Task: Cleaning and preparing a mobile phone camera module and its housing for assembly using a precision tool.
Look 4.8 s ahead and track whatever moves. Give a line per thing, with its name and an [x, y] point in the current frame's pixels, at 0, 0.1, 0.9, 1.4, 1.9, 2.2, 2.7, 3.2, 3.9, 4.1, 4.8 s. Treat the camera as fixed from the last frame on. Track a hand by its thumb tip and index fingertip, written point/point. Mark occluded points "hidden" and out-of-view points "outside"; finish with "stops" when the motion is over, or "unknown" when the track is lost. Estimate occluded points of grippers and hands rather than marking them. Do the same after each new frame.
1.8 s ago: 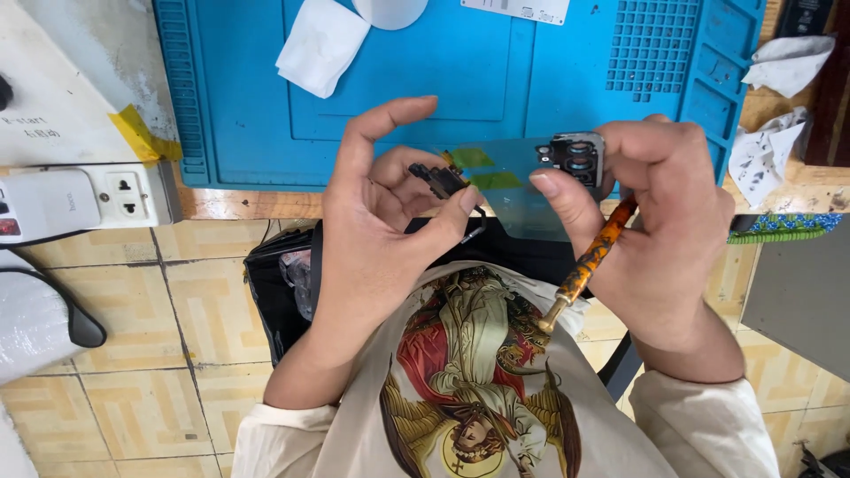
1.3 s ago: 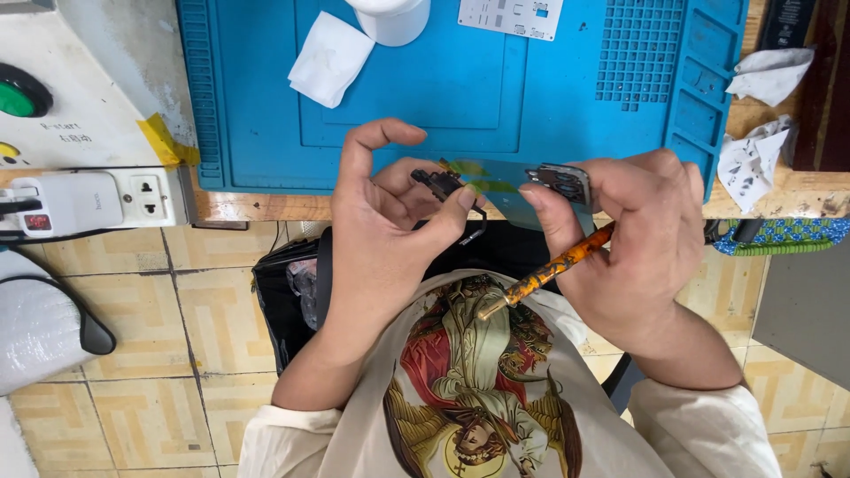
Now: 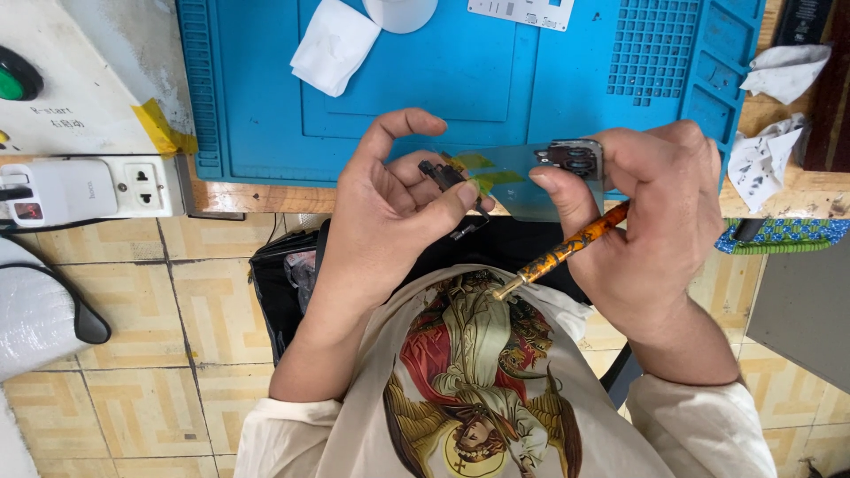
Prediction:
translucent phone back cover with camera frame and green tape: [526, 181] [523, 178] [500, 144] [494, 103] [493, 109] [493, 109] [493, 109] [493, 109] [518, 133] [516, 135] [511, 132]
small black phone module with flex cable: [445, 175] [443, 174] [427, 118] [429, 108] [425, 98] [427, 108] [461, 80] [461, 80] [481, 91] [474, 89] [427, 101]
orange patterned precision tool with brass end: [567, 248] [567, 244] [551, 156] [519, 192] [537, 199] [521, 179] [483, 193] [522, 168] [612, 113] [595, 131] [693, 125]
left hand: [472, 188]/[445, 134] [470, 187]/[443, 133] [457, 146]/[412, 62] [454, 139]/[412, 52] [448, 133]/[410, 47] [449, 140]/[417, 59] [403, 107]/[400, 56] [423, 106]/[424, 72] [500, 92]/[488, 37] [498, 99]/[486, 46] [411, 137]/[410, 114]
right hand: [539, 179]/[592, 153] [538, 170]/[594, 151] [521, 107]/[549, 56] [488, 147]/[476, 116] [495, 170]/[487, 130] [491, 115]/[474, 95] [446, 155]/[461, 127] [505, 110]/[511, 94] [576, 92]/[556, 117] [564, 111]/[546, 126] [639, 78]/[599, 103]

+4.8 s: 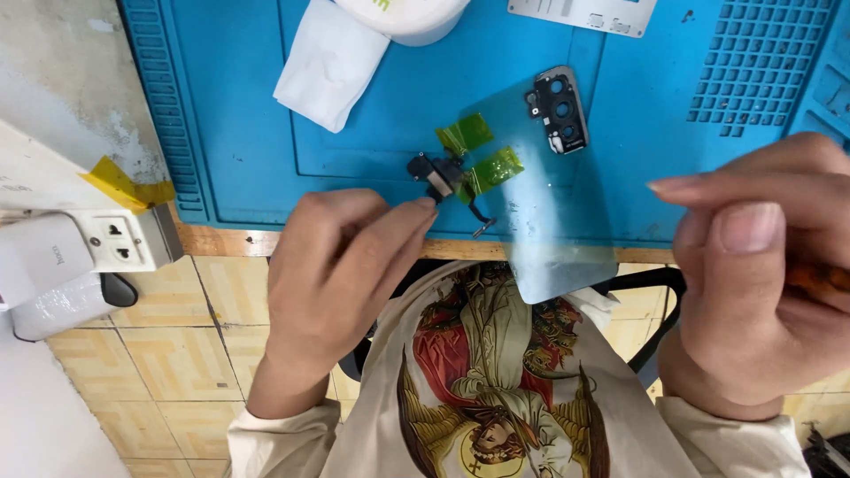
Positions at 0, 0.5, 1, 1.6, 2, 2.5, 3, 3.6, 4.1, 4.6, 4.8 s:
small black phone module with flex cable: [440, 175] [449, 166] [452, 166] [455, 163] [456, 162] [456, 160] [460, 159] stops
orange patterned precision tool with brass end: [817, 279] [506, 262] [497, 262] [487, 262] stops
left hand: [420, 217]/[418, 198] [460, 230]/[472, 188] [458, 207]/[473, 181] [475, 200]/[474, 180] [472, 184]/[471, 175] [471, 176]/[471, 173] [475, 178]/[475, 174] [477, 175]/[476, 171] [477, 172]/[476, 168] stops
right hand: [745, 200]/[672, 192] [503, 253]/[500, 209] [529, 222]/[489, 204] [533, 229]/[483, 208] [528, 232]/[480, 210] [508, 237]/[480, 210] [510, 239]/[478, 211] [500, 242]/[485, 209] [494, 243]/[492, 209] [492, 247]/[497, 214] [498, 243]/[489, 211]

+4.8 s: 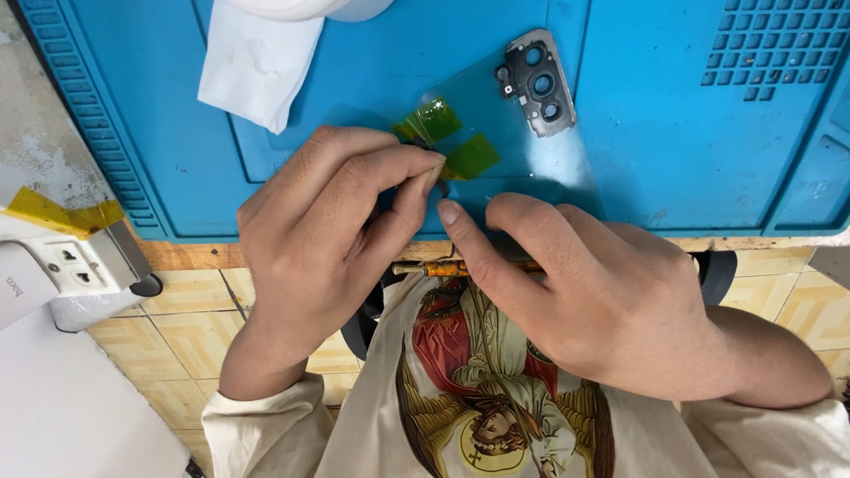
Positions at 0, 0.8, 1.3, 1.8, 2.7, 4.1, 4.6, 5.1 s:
small black phone module with flex cable: [417, 143] [382, 154] [328, 167] [322, 170] [344, 171] [383, 164] [379, 164] [361, 169]
orange patterned precision tool with brass end: [457, 268] [478, 262] [494, 257] [435, 192] [447, 170] [454, 193] [453, 196] [434, 185]
left hand: [431, 161]/[429, 158] [400, 198]/[401, 171] [320, 227]/[318, 202] [315, 230]/[342, 203] [361, 201]/[344, 202] [402, 190]/[387, 185] [389, 192]/[391, 196] [392, 189]/[394, 199]
right hand: [473, 244]/[459, 207] [502, 225]/[443, 210] [462, 216]/[460, 193] [408, 186]/[418, 142] [412, 185]/[419, 127] [431, 195]/[423, 166] [435, 195]/[427, 166] [415, 201]/[416, 164]

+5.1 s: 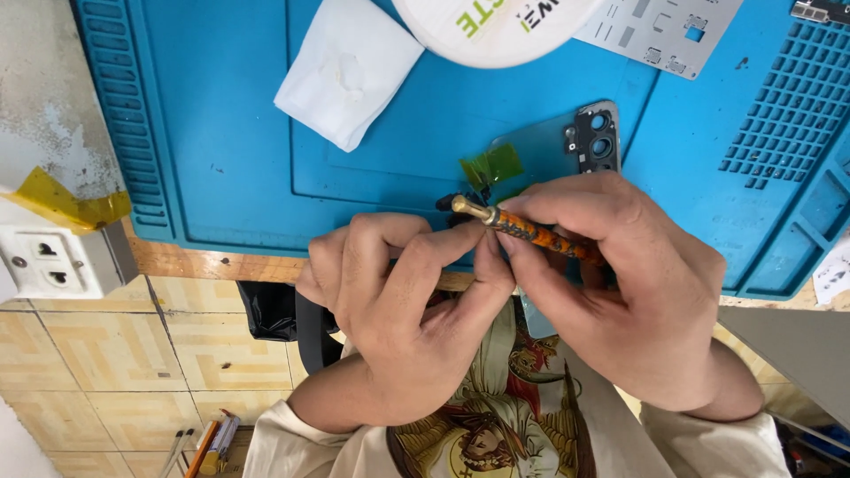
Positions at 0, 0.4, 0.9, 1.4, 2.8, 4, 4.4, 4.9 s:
small black phone module with flex cable: [454, 206] [456, 207] [460, 202] [467, 197] [477, 200] [484, 200] [499, 203] [506, 203]
orange patterned precision tool with brass end: [531, 232] [537, 228] [541, 231] [540, 233] [541, 240] [542, 235] [544, 239] [548, 241]
left hand: [479, 228]/[480, 238] [480, 228]/[481, 238] [486, 229]/[478, 224] [482, 221]/[481, 229] [478, 227]/[478, 247] [480, 228]/[481, 250] [461, 238]/[426, 219] [513, 228]/[502, 102]
right hand: [503, 243]/[521, 211] [505, 239]/[532, 203] [513, 238]/[539, 202] [514, 243]/[536, 208] [525, 225]/[541, 206] [534, 232]/[542, 205] [529, 246]/[547, 204] [535, 247]/[545, 205]

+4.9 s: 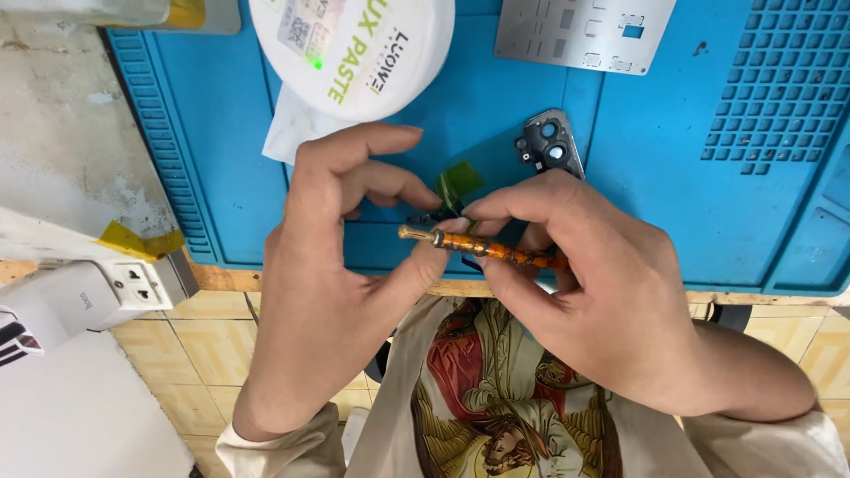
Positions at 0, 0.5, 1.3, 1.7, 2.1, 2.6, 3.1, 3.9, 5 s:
small black phone module with flex cable: [433, 218] [444, 217] [426, 209] [420, 213] [430, 218] [426, 219] [423, 218] [421, 220] [393, 317]
orange patterned precision tool with brass end: [489, 248] [484, 247] [474, 241] [476, 240] [483, 238] [484, 238] [483, 238] [488, 237] [679, 366]
left hand: [442, 239]/[403, 136] [454, 231]/[435, 136] [444, 240]/[440, 147] [435, 241]/[436, 151] [437, 245]/[442, 151] [436, 239]/[430, 165] [437, 241]/[429, 163] [436, 238]/[429, 164] [397, 322]/[382, 280]
right hand: [483, 254]/[478, 216] [490, 258]/[489, 189] [467, 249]/[482, 190] [478, 247]/[485, 178] [480, 246]/[491, 174] [481, 245]/[488, 174] [485, 244]/[484, 175] [485, 243]/[488, 172] [612, 369]/[673, 413]

